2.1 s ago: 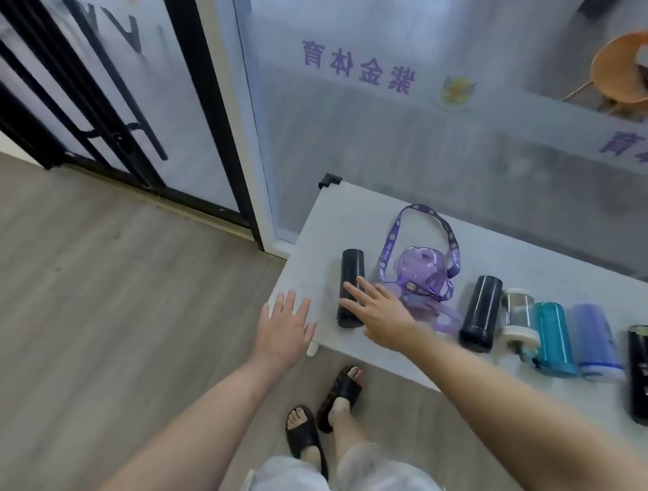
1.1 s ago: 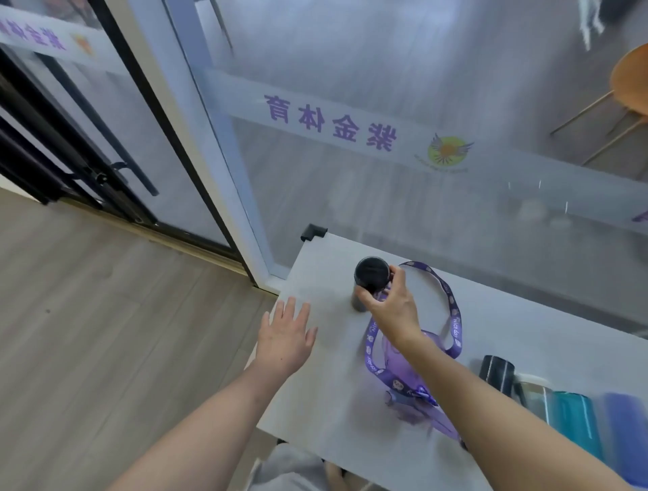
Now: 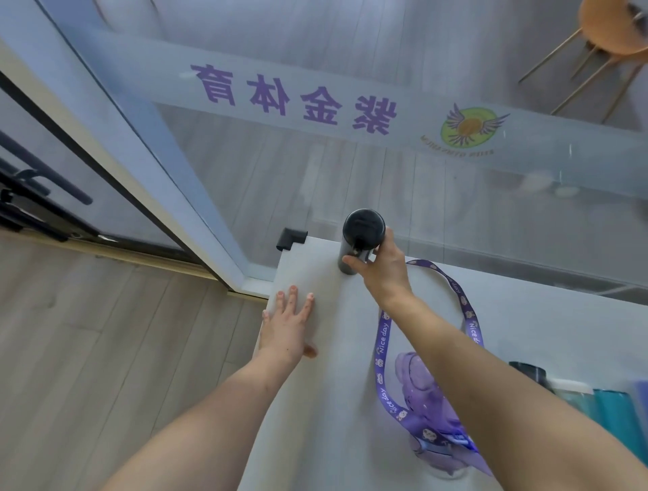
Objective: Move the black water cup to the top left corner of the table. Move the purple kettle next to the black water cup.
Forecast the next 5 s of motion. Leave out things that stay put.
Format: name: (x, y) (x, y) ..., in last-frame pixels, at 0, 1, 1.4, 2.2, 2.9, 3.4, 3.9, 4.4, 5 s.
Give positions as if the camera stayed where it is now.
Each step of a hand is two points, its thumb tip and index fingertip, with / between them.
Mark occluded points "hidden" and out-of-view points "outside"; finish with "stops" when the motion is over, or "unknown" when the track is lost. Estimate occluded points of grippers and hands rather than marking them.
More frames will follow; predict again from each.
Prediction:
purple kettle with lanyard: (430, 407) (430, 407) (430, 407) (430, 407) (430, 407) (460, 362) (465, 339) (454, 330) (459, 328)
left hand: (313, 349)/(308, 291) (312, 350)/(308, 292) (313, 349)/(308, 292) (313, 349)/(308, 293) (355, 386)/(359, 338) (359, 382)/(357, 337) (356, 382)/(357, 337) (355, 385)/(356, 339) (353, 384)/(349, 337)
right hand: (346, 259)/(369, 235) (347, 262)/(368, 239) (348, 264)/(368, 242) (401, 309)/(410, 282) (445, 466)/(433, 400) (461, 351)/(462, 338) (497, 310)/(498, 300) (479, 337)/(453, 293) (441, 336)/(477, 276)

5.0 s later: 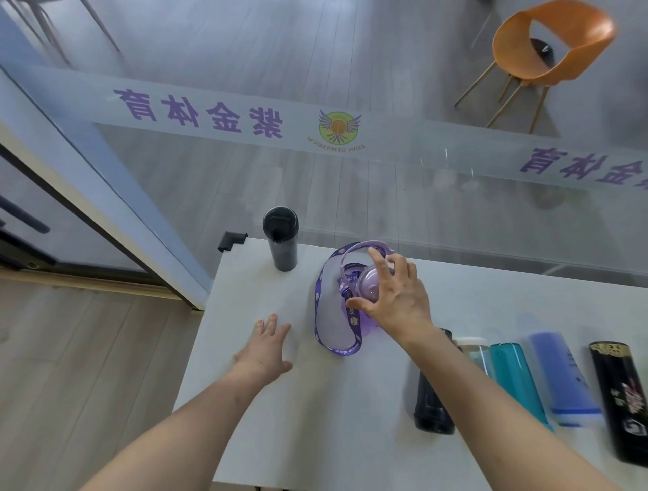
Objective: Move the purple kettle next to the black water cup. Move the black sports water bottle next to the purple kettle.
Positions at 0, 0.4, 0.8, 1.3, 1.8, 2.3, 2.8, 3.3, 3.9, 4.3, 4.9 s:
purple kettle with lanyard: (366, 297) (368, 295) (364, 297) (355, 278) (350, 262) (349, 260) (349, 260) (354, 260) stops
black sports bottle with strap: (432, 398) (432, 398) (432, 398) (432, 398) (432, 398) (432, 398) (432, 398) (432, 398) (461, 390) (462, 301) (462, 293)
left hand: (288, 363)/(286, 323) (288, 364)/(286, 322) (290, 364)/(286, 321) (289, 371)/(286, 321) (289, 375)/(286, 322) (289, 374)/(287, 321) (290, 374)/(287, 321) (327, 374)/(329, 340) (376, 401)/(374, 348) (386, 372)/(376, 327) (386, 378)/(379, 327)
right hand: (347, 302)/(373, 250) (347, 306)/(359, 240) (342, 312)/(362, 242) (358, 293)/(365, 243) (351, 274)/(360, 226) (349, 270)/(360, 223) (349, 272)/(359, 224) (416, 334)/(402, 317) (439, 379)/(412, 367) (430, 322)/(438, 294) (427, 314)/(434, 291)

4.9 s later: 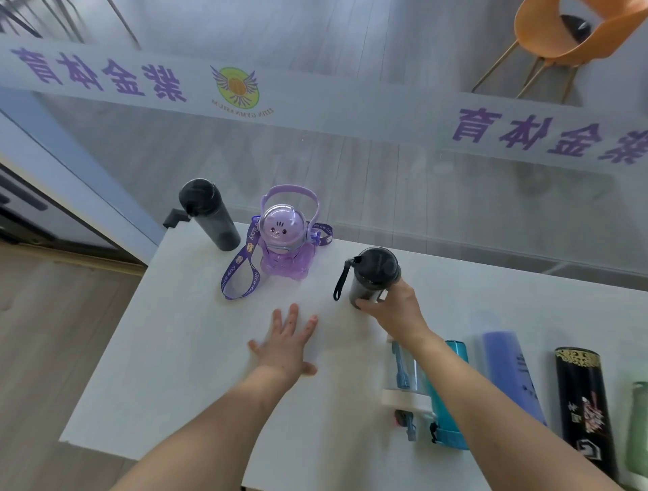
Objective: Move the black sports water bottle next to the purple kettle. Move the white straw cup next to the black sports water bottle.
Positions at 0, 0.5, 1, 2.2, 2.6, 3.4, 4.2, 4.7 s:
black sports bottle with strap: (372, 277) (369, 275) (359, 246) (357, 239) stops
white straw cup: (407, 383) (407, 383) (407, 383) (407, 383) (407, 383) (404, 373) (408, 304) (411, 306)
left hand: (313, 368)/(314, 314) (313, 369)/(314, 314) (314, 369)/(314, 315) (314, 368)/(314, 314) (314, 368)/(314, 314) (333, 375)/(334, 326) (336, 380)/(339, 328) (336, 380)/(339, 328)
right hand: (358, 302)/(370, 278) (354, 303)/(372, 275) (341, 271)/(369, 259) (339, 264)/(367, 251) (337, 264)/(368, 251) (405, 417)/(402, 372) (431, 287)/(418, 282) (399, 313)/(432, 274)

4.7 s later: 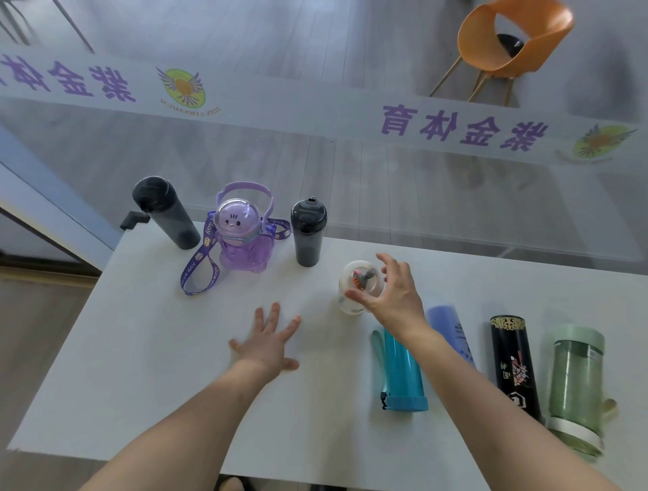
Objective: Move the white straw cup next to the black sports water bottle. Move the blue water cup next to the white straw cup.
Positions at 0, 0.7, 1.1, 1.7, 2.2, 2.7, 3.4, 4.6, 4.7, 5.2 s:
white straw cup: (359, 286) (365, 276) (365, 249) stops
teal blue water cup: (402, 368) (402, 368) (402, 368) (402, 368) (402, 368) (402, 368) (401, 342) (454, 270) (458, 262) (462, 254)
left hand: (296, 363)/(298, 315) (324, 348)/(323, 298) (324, 348)/(326, 299) (324, 349)/(325, 298) (324, 349)/(325, 299) (323, 348)/(325, 300) (317, 370)/(327, 335) (396, 360)/(384, 310) (401, 363)/(392, 309) (402, 362)/(393, 308)
right hand: (346, 290)/(376, 256) (360, 289)/(376, 256) (364, 262)/(376, 229) (363, 257)/(373, 223) (362, 257)/(374, 222) (392, 318)/(391, 297) (391, 347)/(387, 322) (428, 273)/(442, 239) (433, 266)/(450, 237) (443, 259)/(456, 227)

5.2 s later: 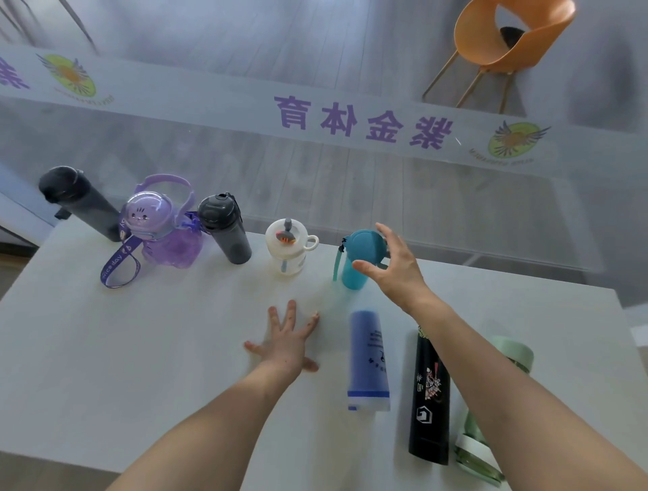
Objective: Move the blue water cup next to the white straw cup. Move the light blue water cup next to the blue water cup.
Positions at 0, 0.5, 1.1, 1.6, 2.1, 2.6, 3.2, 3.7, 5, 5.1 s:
light blue water cup: (369, 360) (369, 360) (369, 360) (369, 360) (369, 360) (369, 360) (368, 354) (394, 290) (428, 263) (428, 263)
left hand: (317, 368)/(317, 311) (316, 369)/(316, 311) (316, 369)/(316, 311) (317, 368)/(316, 310) (317, 369)/(316, 311) (316, 370)/(315, 311) (316, 368)/(316, 312) (314, 369)/(317, 312) (368, 369)/(368, 316) (368, 369)/(367, 316)
right hand: (354, 263)/(376, 229) (357, 269)/(378, 239) (352, 263)/(375, 237) (353, 263)/(378, 237) (351, 264)/(377, 237) (368, 313)/(380, 287) (360, 393)/(358, 348) (412, 270)/(405, 281) (414, 277)/(447, 252) (413, 277)/(446, 252)

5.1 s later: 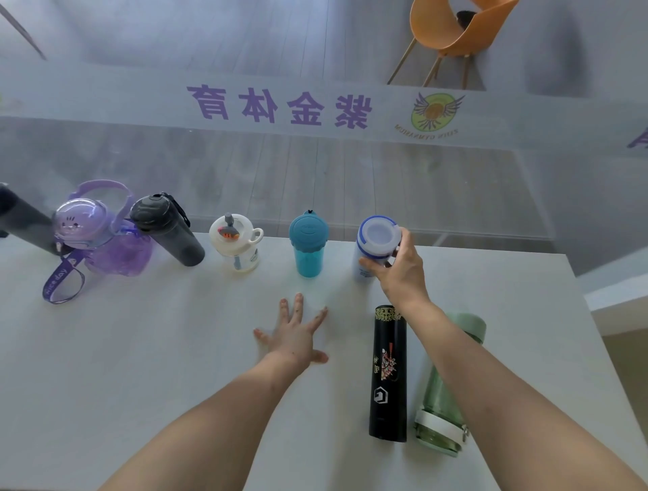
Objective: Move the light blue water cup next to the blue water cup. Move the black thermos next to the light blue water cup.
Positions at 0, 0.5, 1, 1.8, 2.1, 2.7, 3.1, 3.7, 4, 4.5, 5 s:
black thermos with gold pattern: (389, 373) (389, 373) (390, 374) (380, 356) (420, 316) (442, 296) (443, 291) (447, 251) stops
left hand: (327, 357)/(324, 305) (327, 358)/(324, 306) (314, 364)/(317, 332) (304, 386)/(308, 351) (334, 372)/(332, 334) (404, 346)/(386, 310) (409, 345)/(387, 310) (416, 334)/(394, 298) (411, 334)/(388, 299) (411, 333)/(389, 298) (403, 359)/(385, 329)
right hand: (359, 260)/(391, 232) (360, 264)/(390, 233) (381, 374)/(381, 352) (366, 390)/(366, 354) (424, 311)/(422, 305) (462, 274)/(451, 264) (443, 304)/(455, 264) (449, 258)/(464, 220) (454, 256)/(470, 219) (451, 255)/(468, 220) (477, 366)/(454, 339)

